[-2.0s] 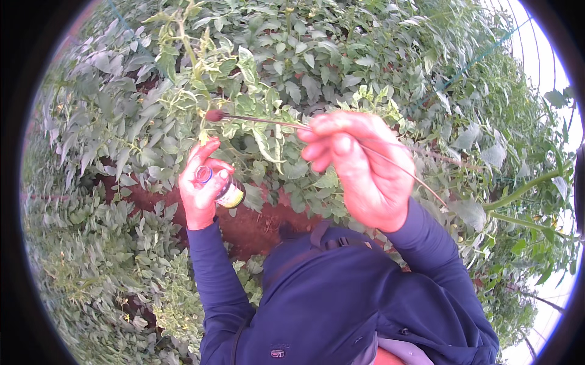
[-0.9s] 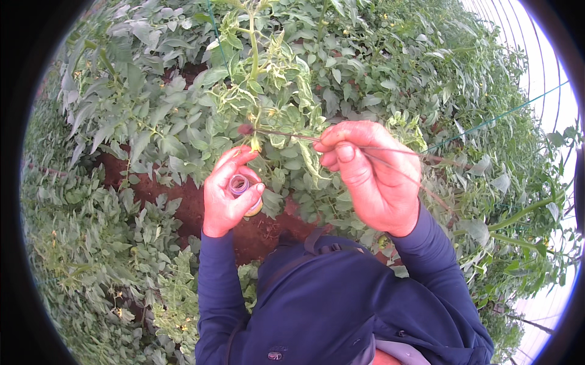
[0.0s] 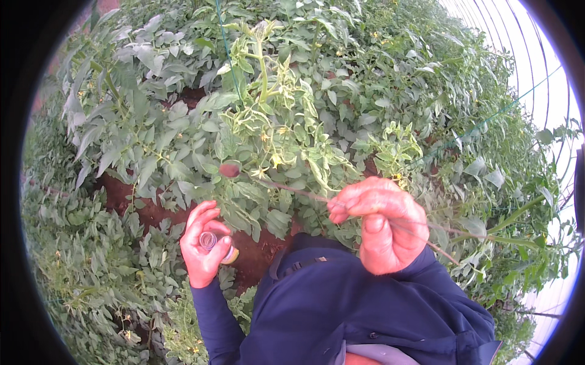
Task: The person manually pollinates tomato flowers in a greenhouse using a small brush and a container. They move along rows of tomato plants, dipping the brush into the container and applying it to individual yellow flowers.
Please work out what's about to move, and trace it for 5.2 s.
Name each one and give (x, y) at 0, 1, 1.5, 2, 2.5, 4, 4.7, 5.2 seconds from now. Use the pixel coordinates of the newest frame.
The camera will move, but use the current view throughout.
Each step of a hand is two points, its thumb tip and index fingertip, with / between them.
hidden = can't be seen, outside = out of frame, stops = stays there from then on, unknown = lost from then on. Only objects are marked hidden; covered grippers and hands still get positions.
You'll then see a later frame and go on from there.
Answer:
thin wire pollination brush with red tip: (343, 204) (173, 181) (158, 114) (201, 54) hidden hidden hidden hidden
small open bottle with yellow label: (219, 248) (149, 247) (94, 200) (44, 105) (72, 59) (58, 69) hidden hidden
left hand: (227, 240)/(218, 212) (150, 237)/(138, 216) (98, 195)/(93, 169) unknown
right hand: (367, 221)/(349, 208) (178, 181)/(170, 182) (168, 112)/(168, 116) (221, 60)/(226, 49) unknown

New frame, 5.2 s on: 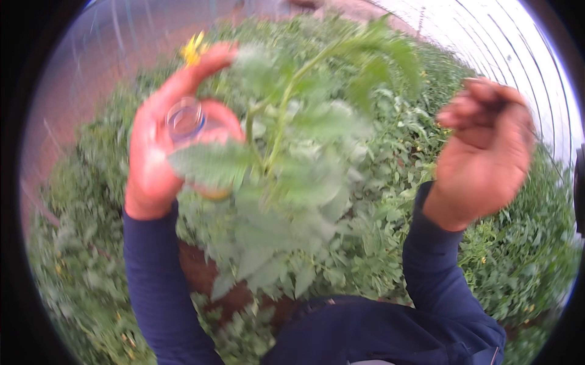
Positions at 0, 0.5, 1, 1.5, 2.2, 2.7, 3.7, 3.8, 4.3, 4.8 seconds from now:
thin wire pollination brush with red tip: (452, 64) (280, 202) (191, 278) (187, 214) (205, 177) (175, 174) (209, 175) (215, 182) (225, 178) (229, 179)
small open bottle with yellow label: (201, 151) (141, 254) (143, 299) (139, 259) (174, 177) (169, 174) (160, 181) (161, 182) (161, 179) (154, 172)
left hand: (226, 138)/(225, 61) (153, 251)/(142, 193) (138, 294)/(127, 265) (134, 253)/(130, 236) (175, 180)/(185, 165) (171, 179)/(186, 167) (163, 183)/(176, 173) (163, 185)/(176, 174) (163, 182)/(175, 172) (157, 179)/(165, 165)
right hand: (523, 118)/(495, 84) (410, 339)/(364, 325) (201, 290)/(192, 279) (200, 223)/(195, 219) (204, 190)/(207, 185) (156, 188)/(165, 184) (209, 178)/(211, 174) (215, 180)/(217, 177) (223, 176)/(226, 175) (229, 180)/(232, 176)

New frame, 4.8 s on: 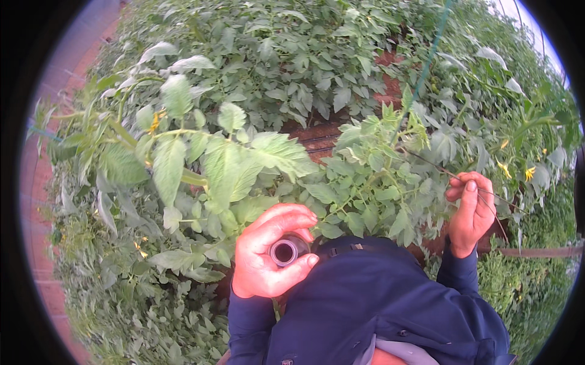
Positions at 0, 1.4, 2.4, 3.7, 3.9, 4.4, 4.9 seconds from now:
thin wire pollination brush with red tip: (459, 178) outside (211, 64) (399, 6) (459, 29) (300, 251) (328, 245)
small open bottle with yellow label: (290, 251) (239, 165) (255, 180) (260, 189) (254, 206) (249, 219) (258, 225)
left hand: (313, 257)/(311, 220) (243, 138)/(204, 101) (276, 175)/(237, 132) (279, 191)/(246, 149) (269, 199)/(228, 158) (267, 211)/(225, 171) (275, 218)/(239, 182)
right hand: (469, 183)/(464, 174) (478, 12)/outside (224, 8)/(218, 26) (522, 28)/outside unknown

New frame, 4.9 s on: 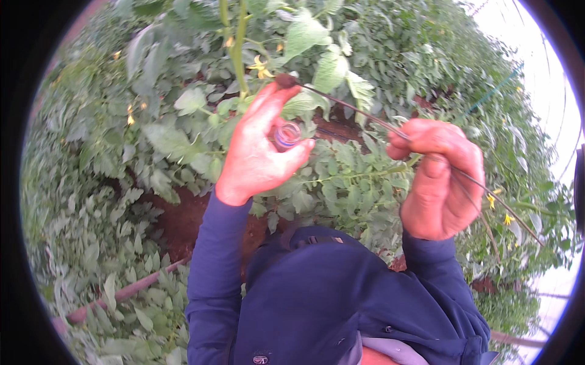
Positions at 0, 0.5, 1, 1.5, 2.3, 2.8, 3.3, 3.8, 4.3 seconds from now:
thin wire pollination brush with red tip: (409, 140) (387, 169) (151, 111) (138, 115) (156, 91) (164, 85) (177, 76) (158, 70) (151, 58)
small open bottle with yellow label: (284, 139) (216, 184) (141, 159) (141, 154) (155, 154) (155, 157) (150, 163) (137, 162) (120, 100)
left hand: (304, 142)/(296, 91) (235, 177)/(222, 146) (149, 146)/(136, 120) (152, 152)/(146, 123) (168, 154)/(158, 120) (165, 147)/(162, 123) (156, 153)/(155, 130) (145, 152)/(139, 123) (127, 72)/(114, 59)
right hand: (420, 161)/(410, 134) (441, 209)/(405, 181) (150, 119)/(149, 113) (139, 117)/(131, 110) (151, 93)/(153, 91) (157, 88)/(158, 88) (174, 74)/(175, 76) (156, 72)/(156, 68) (146, 60)/(145, 50)

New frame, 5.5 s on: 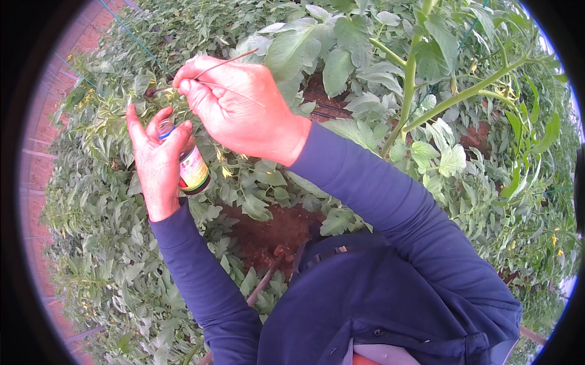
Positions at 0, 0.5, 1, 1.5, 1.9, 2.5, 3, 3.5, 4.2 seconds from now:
thin wire pollination brush with red tip: (192, 78) (196, 62) (194, 48) (206, 41) (205, 50) (196, 48) (183, 38) (202, 63) (190, 202)
small open bottle with yellow label: (185, 160) (184, 160) (182, 164) (177, 166) (178, 168) (179, 167) (183, 167) (189, 169) (180, 217)
left hand: (186, 123)/(136, 108) (186, 124)/(138, 108) (184, 128)/(135, 113) (177, 130)/(132, 117) (179, 134)/(133, 119) (179, 132)/(134, 117) (184, 132)/(137, 117) (193, 134)/(142, 115) (166, 197)/(152, 189)
right hand: (186, 82)/(179, 82) (186, 69)/(180, 67) (197, 40)/(187, 49) (223, 25)/(211, 38) (222, 31)/(212, 42) (210, 27)/(201, 36) (191, 24)/(185, 28) (206, 51)/(199, 55) (251, 254)/(224, 216)

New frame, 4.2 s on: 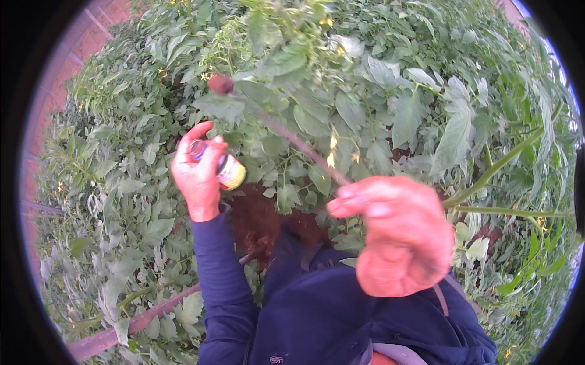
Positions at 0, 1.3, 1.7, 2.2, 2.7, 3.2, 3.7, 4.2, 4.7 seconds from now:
thin wire pollination brush with red tip: (334, 175) (223, 79) (217, 86) (235, 82) (232, 86) (212, 94) (193, 87) (163, 68) (161, 67)
small open bottle with yellow label: (220, 165) (206, 114) (210, 124) (214, 127) (205, 130) (167, 102) (161, 96) (171, 97) (169, 99)
left hand: (219, 138)/(208, 122) (216, 108)/(219, 97) (220, 118)/(222, 104) (226, 120)/(226, 108) (215, 124)/(216, 110) (172, 94)/(174, 83) (164, 86)/(166, 80) (176, 86)/(177, 80) (176, 89)/(177, 85)
right hand: (388, 256)/(361, 208) (223, 81)/(220, 77) (219, 90)/(213, 83) (236, 90)/(230, 81) (233, 91)/(228, 84) (212, 99)/(206, 89) (194, 90)/(191, 83) (165, 70)/(160, 66) (162, 69)/(158, 66)

